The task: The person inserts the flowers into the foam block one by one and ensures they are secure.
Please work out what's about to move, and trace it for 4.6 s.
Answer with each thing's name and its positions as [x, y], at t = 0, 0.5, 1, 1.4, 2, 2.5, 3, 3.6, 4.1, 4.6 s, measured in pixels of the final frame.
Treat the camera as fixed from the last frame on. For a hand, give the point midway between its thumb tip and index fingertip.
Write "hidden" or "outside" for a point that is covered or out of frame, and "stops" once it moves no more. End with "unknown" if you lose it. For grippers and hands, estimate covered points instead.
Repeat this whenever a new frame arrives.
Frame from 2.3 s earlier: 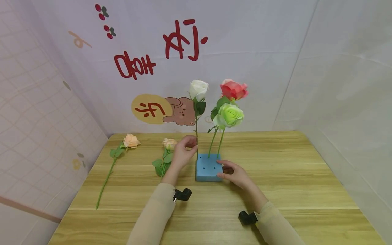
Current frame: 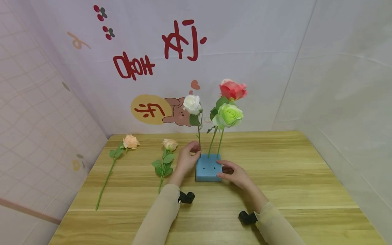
left hand: [201, 151] [200, 150] [198, 150] [191, 153] [162, 157] [152, 166] [148, 170] [119, 170] [139, 173] [154, 179]

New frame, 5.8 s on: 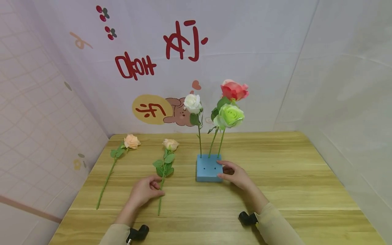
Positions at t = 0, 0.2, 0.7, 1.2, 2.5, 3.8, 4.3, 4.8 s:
pale peach rose: [165, 169] [165, 169] [172, 170] [172, 169] [169, 162] [175, 142] [194, 143] [208, 141]
left hand: [162, 189] [161, 188] [160, 186] [159, 187] [160, 180] [178, 166] [193, 164] [207, 160]

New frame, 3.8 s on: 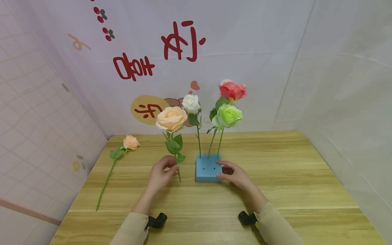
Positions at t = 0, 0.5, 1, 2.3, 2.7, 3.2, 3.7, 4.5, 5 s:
pale peach rose: [174, 143] [193, 143] [207, 141] [219, 137] [220, 138] [220, 140] [221, 142] stops
left hand: [177, 166] [192, 164] [206, 160] [216, 155] [218, 154] [217, 157] [217, 159] [217, 162] [215, 164]

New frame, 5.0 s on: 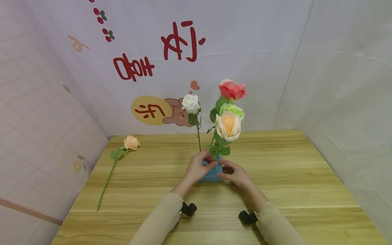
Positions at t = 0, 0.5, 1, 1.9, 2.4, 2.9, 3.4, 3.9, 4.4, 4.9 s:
orange-peach rose: [114, 165] [114, 165] [114, 165] [114, 165] [114, 165] [114, 165] [115, 166] [117, 166] [118, 164] [121, 153]
left hand: [215, 164] [200, 166] [162, 166] [110, 173] [107, 180] [105, 186] [105, 188] [106, 187] [107, 185] [113, 178]

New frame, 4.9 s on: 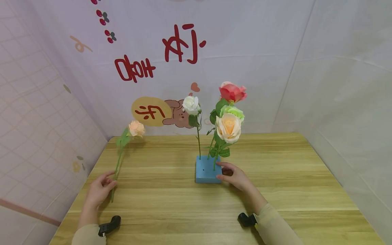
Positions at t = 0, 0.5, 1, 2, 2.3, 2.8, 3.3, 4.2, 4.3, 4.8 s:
orange-peach rose: [121, 154] [126, 139] [144, 135] [170, 129] [182, 132] [194, 136] [201, 134] [203, 136] stops
left hand: [113, 179] [124, 169] [143, 164] [179, 157] [190, 159] [201, 161] [205, 158] stops

